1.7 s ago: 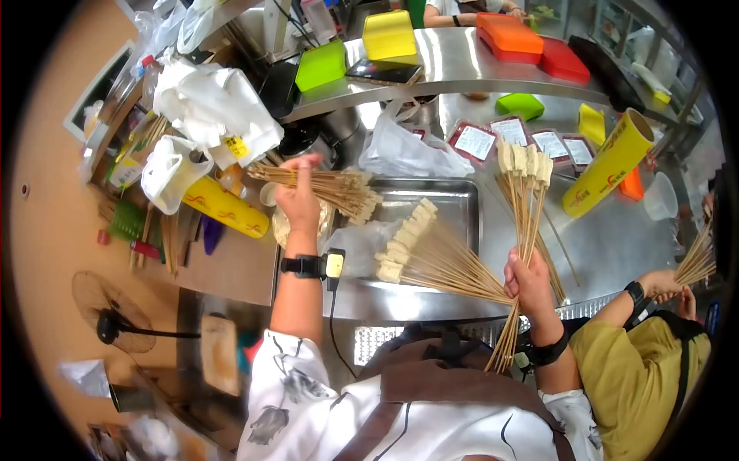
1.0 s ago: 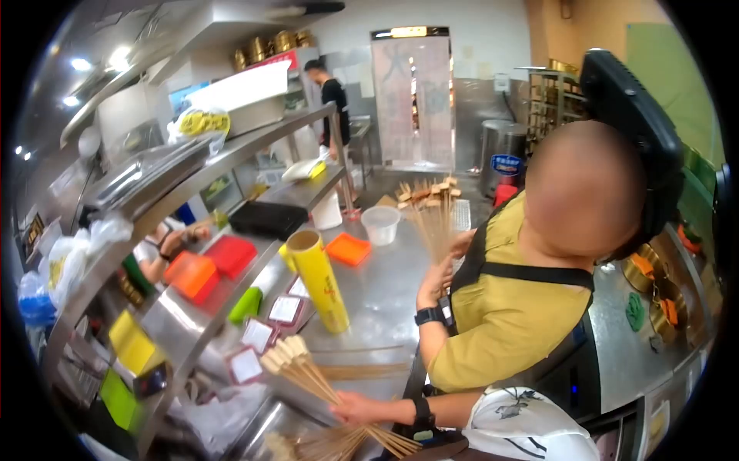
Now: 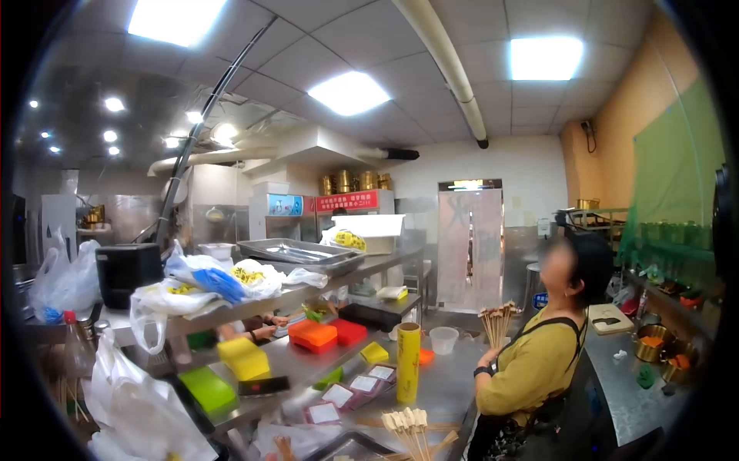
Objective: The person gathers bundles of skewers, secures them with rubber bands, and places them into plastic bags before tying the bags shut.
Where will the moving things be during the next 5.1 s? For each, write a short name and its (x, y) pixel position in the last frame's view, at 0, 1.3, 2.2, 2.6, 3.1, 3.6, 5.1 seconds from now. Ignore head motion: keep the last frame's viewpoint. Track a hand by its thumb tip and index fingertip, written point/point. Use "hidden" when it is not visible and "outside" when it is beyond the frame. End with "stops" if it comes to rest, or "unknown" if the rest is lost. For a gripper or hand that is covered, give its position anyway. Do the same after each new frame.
small bunch of tofu skewers: hidden outside (476, 420) (490, 412) (491, 396) (455, 415) (381, 457)

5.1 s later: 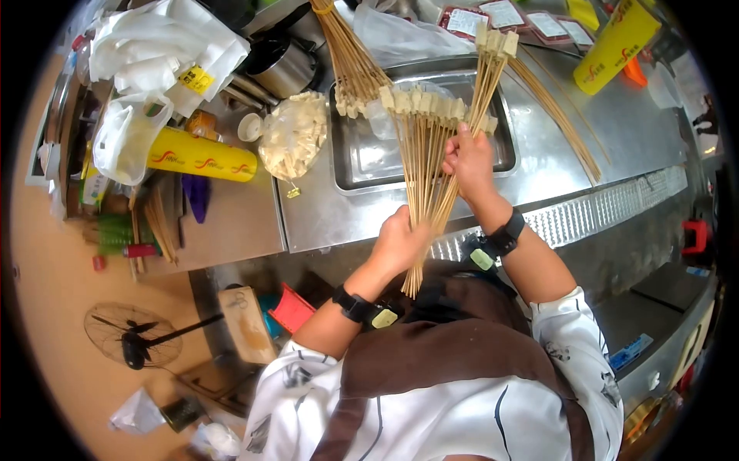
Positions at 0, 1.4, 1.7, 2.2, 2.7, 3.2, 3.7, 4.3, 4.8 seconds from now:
small bunch of tofu skewers: (472, 121) (503, 105) (502, 105) (497, 136) (505, 145) (483, 131) (476, 124) (464, 136) (480, 135)
left hand: (425, 219)/(419, 215) (462, 206)/(454, 205) (469, 218)/(471, 226) (445, 273)/(448, 274) (428, 212)/(409, 200) (425, 207)/(436, 198) (428, 209)/(441, 193) (427, 209)/(438, 202) (425, 206)/(435, 196)
right hand: (461, 120)/(457, 132) (476, 118)/(472, 129) (486, 124)/(479, 147) (469, 215)/(464, 249) (478, 164)/(469, 195) (467, 131)/(457, 155) (464, 124)/(460, 143) (447, 147)/(445, 163) (470, 145)/(460, 164)

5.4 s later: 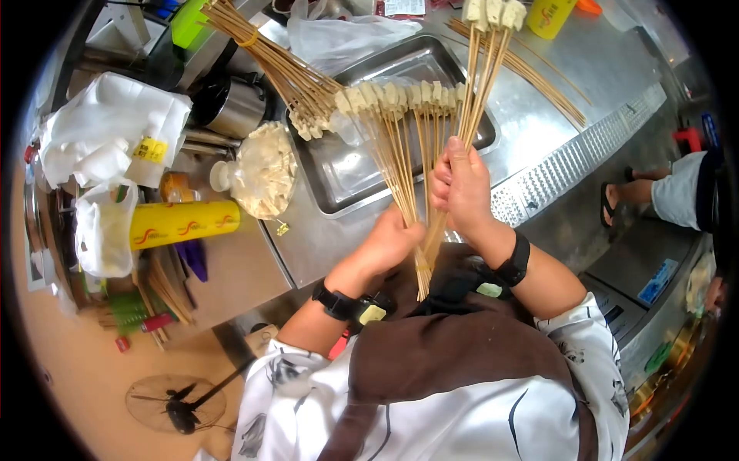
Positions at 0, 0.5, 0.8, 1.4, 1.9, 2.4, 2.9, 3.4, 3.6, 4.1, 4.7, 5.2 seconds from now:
large banded bundle of tofu skewers: (403, 161) (399, 161) (399, 161) (400, 161) (393, 154) (395, 156) (392, 150) (398, 158) (401, 161) (407, 163) (433, 163) (418, 156)
small bunch of tofu skewers: (469, 120) (441, 130) (437, 130) (436, 134) (420, 130) (430, 122) (419, 118) (423, 133) (433, 140) (427, 141) (411, 158) hidden
left hand: (421, 222)/(432, 206) (422, 229)/(426, 200) (420, 231)/(426, 197) (420, 231)/(427, 200) (416, 219)/(423, 201) (422, 222)/(423, 197) (406, 219)/(429, 210) (414, 216)/(433, 210) (416, 224)/(431, 210) (412, 224)/(437, 220) (428, 242)/(438, 217) (424, 203)/(426, 187)
right hand: (455, 133)/(450, 157) (427, 141)/(427, 157) (421, 147)/(426, 161) (420, 152)/(423, 165) (410, 141)/(411, 155) (418, 134)/(414, 150) (410, 131)/(407, 147) (413, 148)/(413, 163) (417, 161)/(417, 176) (422, 189)/(432, 207) (421, 231)/(427, 223) (403, 193)/(377, 175)

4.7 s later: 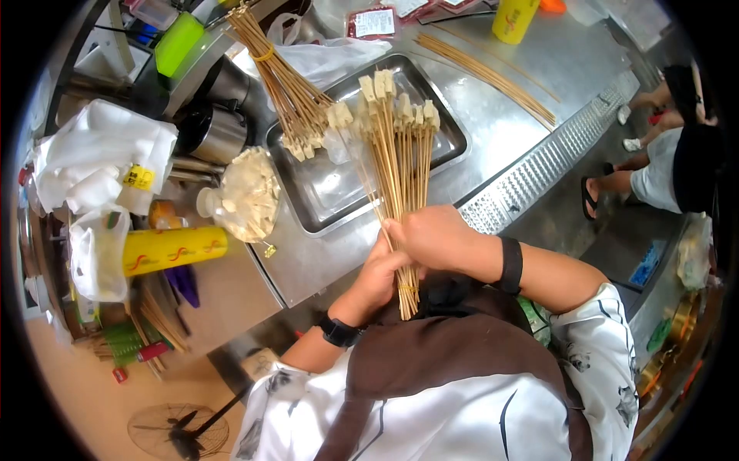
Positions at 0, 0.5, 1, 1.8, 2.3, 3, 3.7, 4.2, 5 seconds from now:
large banded bundle of tofu skewers: (410, 176) (394, 170) (408, 69) (409, 64) (390, 44) (356, 46) (337, 55) (336, 42) (337, 58)
left hand: (411, 250)/(419, 226) (403, 213)/(405, 198) (351, 176)/(347, 147) (398, 74)/outside (391, 4)/outside (353, 17)/outside (314, 12)/(299, 3) (317, 12)/(303, 2) (327, 36)/(328, 19)
right hand: (404, 241)/(410, 233) (384, 206)/(358, 191) (386, 29)/(389, 34) (383, 69)/(383, 59) (394, 15)/outside (376, 6)/outside outside (368, 19)/(358, 25) (383, 48)/(378, 53)

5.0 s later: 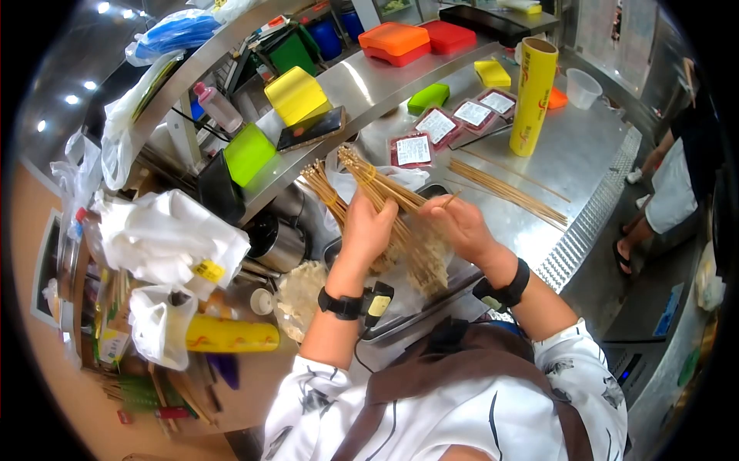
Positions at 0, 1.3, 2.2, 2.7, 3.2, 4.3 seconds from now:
large banded bundle of tofu skewers: (400, 213) (418, 237) (405, 251) (410, 234) (406, 229) (392, 232)
few loose tofu skewers: hidden (461, 303) (432, 230) (495, 195) (563, 161) (335, 163)
left hand: (392, 195)/(391, 178) (407, 241)/(417, 226) (396, 252)/(403, 240) (404, 230)/(410, 217) (398, 216)/(399, 208) (396, 223)/(387, 200)
right hand: (432, 208)/(428, 210) (451, 228)/(433, 221) (442, 195)/(441, 194) (522, 172)/(524, 169) (550, 193)/(546, 190) (390, 225)/(390, 215)

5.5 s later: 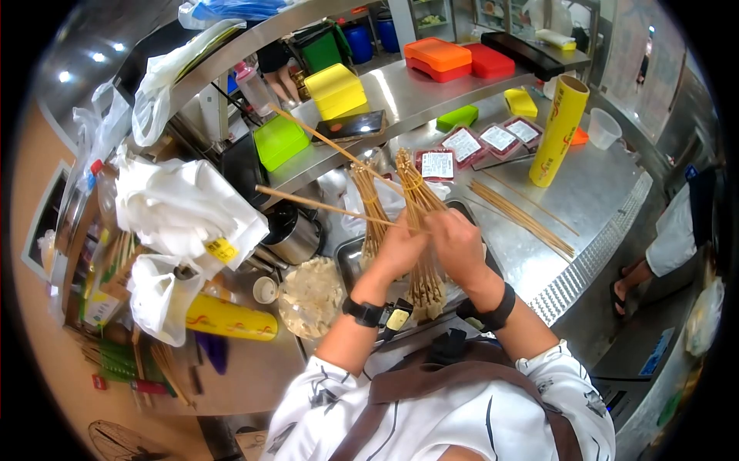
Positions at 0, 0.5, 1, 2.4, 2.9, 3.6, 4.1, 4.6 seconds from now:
large banded bundle of tofu skewers: (421, 230) (416, 228) (415, 226) (379, 197) (414, 220) (418, 218) (416, 221) (408, 224)
few loose tofu skewers: (365, 173) (374, 155) (363, 162) (361, 181) (601, 164) (515, 173) (508, 198) (438, 216)
left hand: (426, 229)/(428, 208) (424, 214)/(413, 203) (428, 217)/(424, 207) (352, 180)/(357, 178) (408, 199)/(401, 193) (415, 205)/(405, 196) (410, 206)/(389, 182) (406, 204)/(373, 174)
right hand: (430, 219)/(431, 215) (430, 211)/(439, 203) (433, 211)/(436, 203) (426, 218)/(423, 213) (539, 170)/(537, 169) (487, 210)/(482, 208) (475, 220)/(471, 219) (461, 253)/(454, 239)

